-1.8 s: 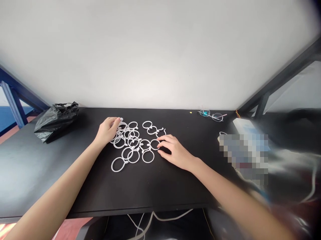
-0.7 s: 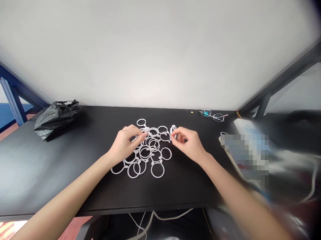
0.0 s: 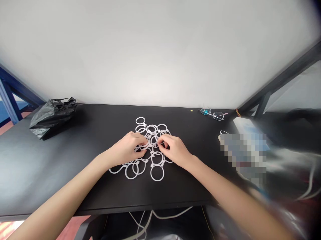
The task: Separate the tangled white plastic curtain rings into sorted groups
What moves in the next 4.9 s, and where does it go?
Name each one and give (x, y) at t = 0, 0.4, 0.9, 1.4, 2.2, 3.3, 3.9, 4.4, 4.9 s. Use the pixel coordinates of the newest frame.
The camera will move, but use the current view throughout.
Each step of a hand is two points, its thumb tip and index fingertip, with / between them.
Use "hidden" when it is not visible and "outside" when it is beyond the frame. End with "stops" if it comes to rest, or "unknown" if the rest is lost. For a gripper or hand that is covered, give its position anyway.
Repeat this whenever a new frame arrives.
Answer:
bunch of white curtain rings: hidden (143, 135) (149, 138) (141, 138) (143, 140) (153, 161) (156, 152) (147, 153) (148, 154)
left hand: (146, 149)/(145, 151) (145, 134)/(140, 128) (146, 130)/(155, 127) (143, 129)/(150, 122) (144, 127)/(152, 127) (167, 199)/(164, 201) (155, 171)/(136, 181) (152, 150)/(157, 146) (146, 152)/(151, 154)
right hand: (161, 144)/(159, 146) (165, 137)/(166, 135) (160, 145)/(159, 139) (168, 138)/(168, 136) (161, 138)/(162, 142) (150, 151)/(148, 154) (154, 160)/(156, 154) (146, 155)/(143, 157) (152, 145)/(148, 158)

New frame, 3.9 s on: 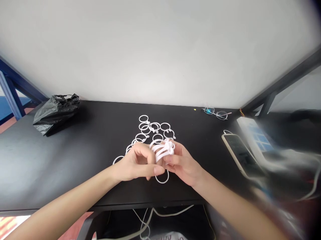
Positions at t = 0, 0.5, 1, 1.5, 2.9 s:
bunch of white curtain rings: (164, 150) (153, 152) (154, 152) (155, 149) (111, 131)
left hand: (164, 170)/(145, 179) (157, 148)/(163, 145) (151, 150)/(156, 153) (156, 148)/(161, 145) (113, 132)/(105, 136)
right hand: (162, 158)/(162, 152) (154, 154)/(150, 155) (159, 143)/(155, 156) (154, 157)/(153, 163) (229, 149)/(244, 143)

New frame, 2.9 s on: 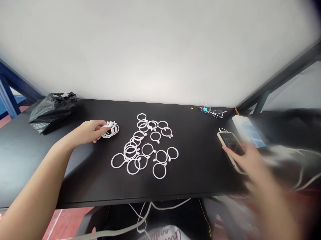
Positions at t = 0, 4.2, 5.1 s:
bunch of white curtain rings: (110, 129) hidden (99, 129)
right hand: (223, 146)/(238, 140) (251, 162)/(247, 153) (166, 152)/(166, 153)

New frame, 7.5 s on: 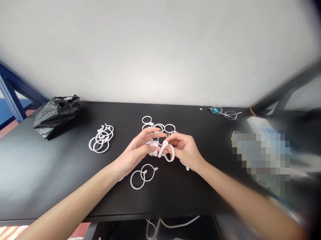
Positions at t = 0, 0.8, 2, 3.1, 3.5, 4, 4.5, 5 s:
bunch of white curtain rings: (160, 150) (156, 149) (168, 156) (156, 154) (155, 158) (155, 158) (155, 157) (156, 155)
left hand: (156, 146)/(160, 131) (160, 147)/(161, 128) (168, 171)/(172, 168) (158, 153)/(163, 147) (167, 157)/(172, 146) (169, 164)/(174, 148) (165, 159)/(172, 146) (165, 155)/(170, 150)
right hand: (161, 150)/(165, 145) (165, 148)/(164, 141) (162, 156)/(168, 158) (157, 167)/(160, 152) (158, 158)/(158, 163) (153, 168)/(155, 171) (154, 166)/(152, 169) (150, 177)/(151, 169)

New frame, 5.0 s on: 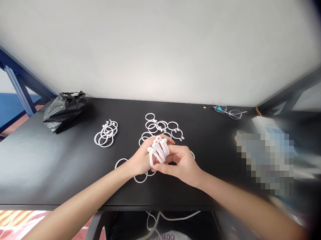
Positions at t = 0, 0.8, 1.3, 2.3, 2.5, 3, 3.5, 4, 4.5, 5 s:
bunch of white curtain rings: (159, 151) (159, 148) (155, 150) (159, 158) (161, 162) (145, 145) (112, 135) (116, 139) stops
bunch of white curtain rings: hidden hidden hidden hidden hidden hidden hidden hidden (161, 171) (159, 164)
left hand: (168, 151)/(173, 146) (170, 149)/(174, 144) (166, 154)/(174, 141) (164, 156)/(173, 147) (167, 159)/(177, 147) (151, 146)/(159, 143) (114, 136)/(110, 134) (117, 147)/(114, 143) (128, 162)/(125, 168) (135, 162)/(140, 165)
right hand: (153, 170)/(154, 163) (159, 155)/(156, 157) (151, 169)/(152, 164) (162, 164)/(163, 175) (164, 171)/(164, 183) (169, 151)/(163, 147) (185, 125)/(181, 127) (191, 150)/(194, 152) (165, 162)/(164, 165) (159, 158)/(161, 161)

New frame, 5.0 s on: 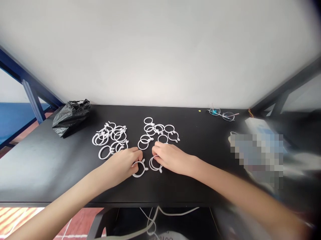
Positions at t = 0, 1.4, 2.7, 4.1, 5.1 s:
bunch of white curtain rings: (156, 163) (165, 149) (162, 142) (169, 145) (166, 148)
left hand: (134, 162)/(138, 164) (135, 151)/(139, 150) (157, 133)/(162, 126) (173, 159)/(163, 126) (172, 156)/(165, 125)
right hand: (156, 157)/(158, 161) (167, 142)/(169, 145) (170, 137)/(165, 137) (158, 153)/(160, 139) (164, 144)/(160, 137)

